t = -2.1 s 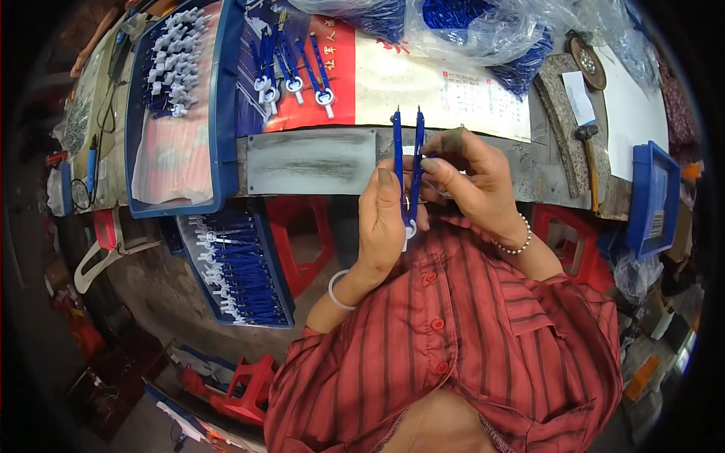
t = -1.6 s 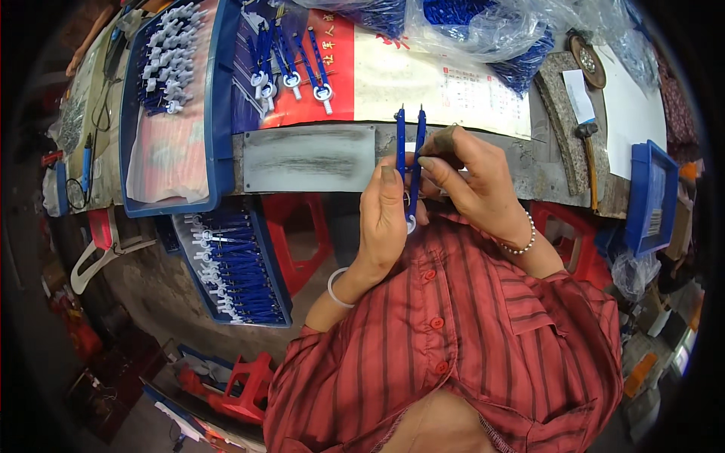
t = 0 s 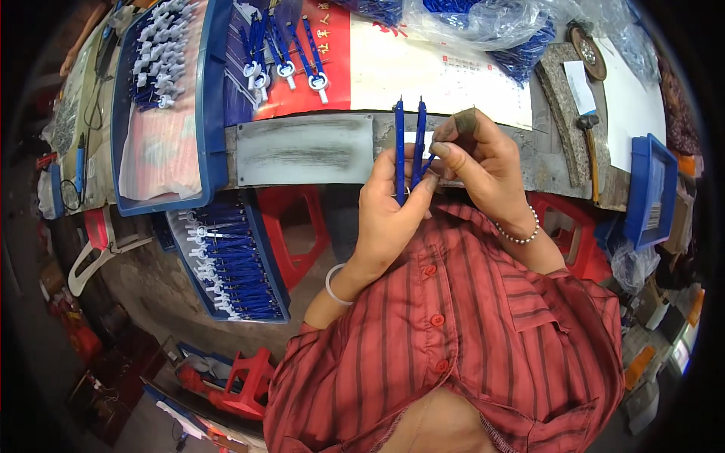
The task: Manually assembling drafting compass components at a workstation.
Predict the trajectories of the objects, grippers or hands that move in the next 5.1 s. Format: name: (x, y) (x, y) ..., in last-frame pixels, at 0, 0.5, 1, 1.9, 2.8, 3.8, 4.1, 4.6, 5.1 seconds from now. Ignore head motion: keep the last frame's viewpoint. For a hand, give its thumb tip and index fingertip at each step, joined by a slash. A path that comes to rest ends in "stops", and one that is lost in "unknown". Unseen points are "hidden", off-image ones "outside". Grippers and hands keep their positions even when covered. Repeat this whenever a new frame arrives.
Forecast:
blue drafting compass with white head: (408, 170) (409, 169) (424, 181) (363, 177) (405, 160) (416, 175) (432, 173) (437, 183) (435, 173)
thin blue plastic strip: hidden hidden hidden hidden (449, 119) (408, 158) hidden hidden hidden
left hand: (433, 179)/(420, 153) (422, 178)/(419, 157) (406, 173)/(434, 179) (352, 168)/(359, 171) (397, 163)/(398, 158) (408, 178)/(408, 168) (418, 185)/(419, 175) (429, 190)/(431, 192) (420, 180)/(428, 192)
right hand: (438, 149)/(444, 140) (426, 150)/(433, 133) (440, 147)/(432, 149) outside (451, 101)/(449, 86) (419, 160)/(424, 135) (427, 163)/(433, 130) (430, 147)/(430, 155) (426, 160)/(422, 165)

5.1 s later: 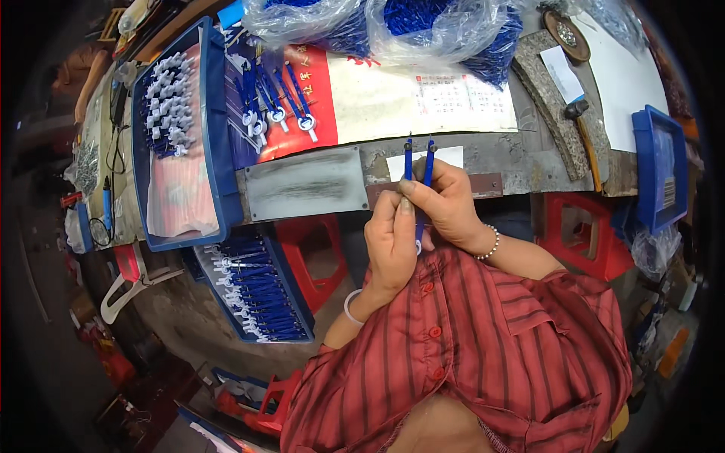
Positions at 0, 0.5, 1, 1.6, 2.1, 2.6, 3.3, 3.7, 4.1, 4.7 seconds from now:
blue drafting compass with white head: (418, 193) (417, 186) (397, 191) (406, 194) (406, 195) (410, 208) (414, 192) (420, 174) (427, 139) (410, 111)
left hand: (404, 201)/(415, 211) (406, 199)/(416, 205) (380, 196)/(394, 208) (395, 204)/(407, 215) (398, 208)/(408, 217) (412, 211)/(407, 202) (422, 199)/(404, 163) (418, 185)/(412, 149) (369, 127)/(369, 106) (411, 145)/(411, 147)
right hand: (406, 182)/(405, 187) (403, 163)/(406, 175) (400, 208)/(402, 199) (408, 166)/(406, 171) (393, 177)/(394, 187) (402, 197)/(401, 193) (424, 172)/(435, 177) (440, 146)/(445, 142) (457, 153)/(459, 142) (412, 129)/(415, 111)

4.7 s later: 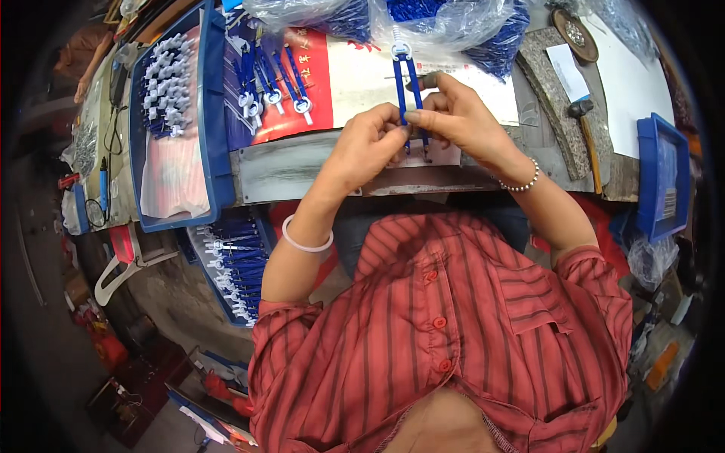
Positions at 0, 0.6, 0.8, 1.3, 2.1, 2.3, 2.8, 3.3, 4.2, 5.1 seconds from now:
blue drafting compass with white head: (409, 96) (418, 101) (418, 100) (419, 105) (418, 108) (414, 108) stops
left hand: (408, 131)/(409, 133) (414, 140)/(412, 138) (416, 139)/(414, 136) (412, 145)/(409, 141) (411, 146)/(406, 141) stops
right hand: (411, 114)/(414, 97) (405, 83)/(410, 87) (405, 78)/(409, 89) (408, 75)/(414, 96) (406, 87)/(409, 94) (405, 91)/(408, 100) (406, 89)/(404, 99) (406, 86)/(405, 98) (400, 90)/(402, 98) (403, 93)/(402, 95)

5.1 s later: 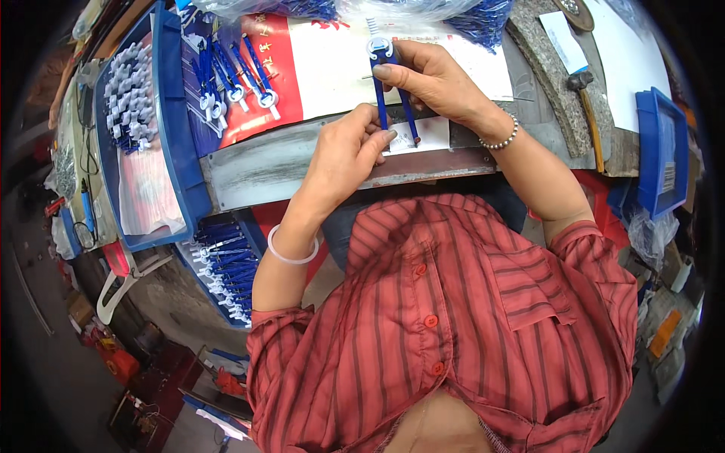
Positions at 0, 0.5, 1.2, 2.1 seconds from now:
blue drafting compass with white head: (392, 91) (395, 91) (395, 86) (408, 158)
left hand: (389, 135)/(383, 128) (390, 135)/(382, 127) (390, 132)/(382, 125) (408, 218)/(408, 210)
right hand: (379, 73)/(378, 75) (382, 72)/(377, 73) (382, 69)/(382, 72) (428, 205)/(421, 191)

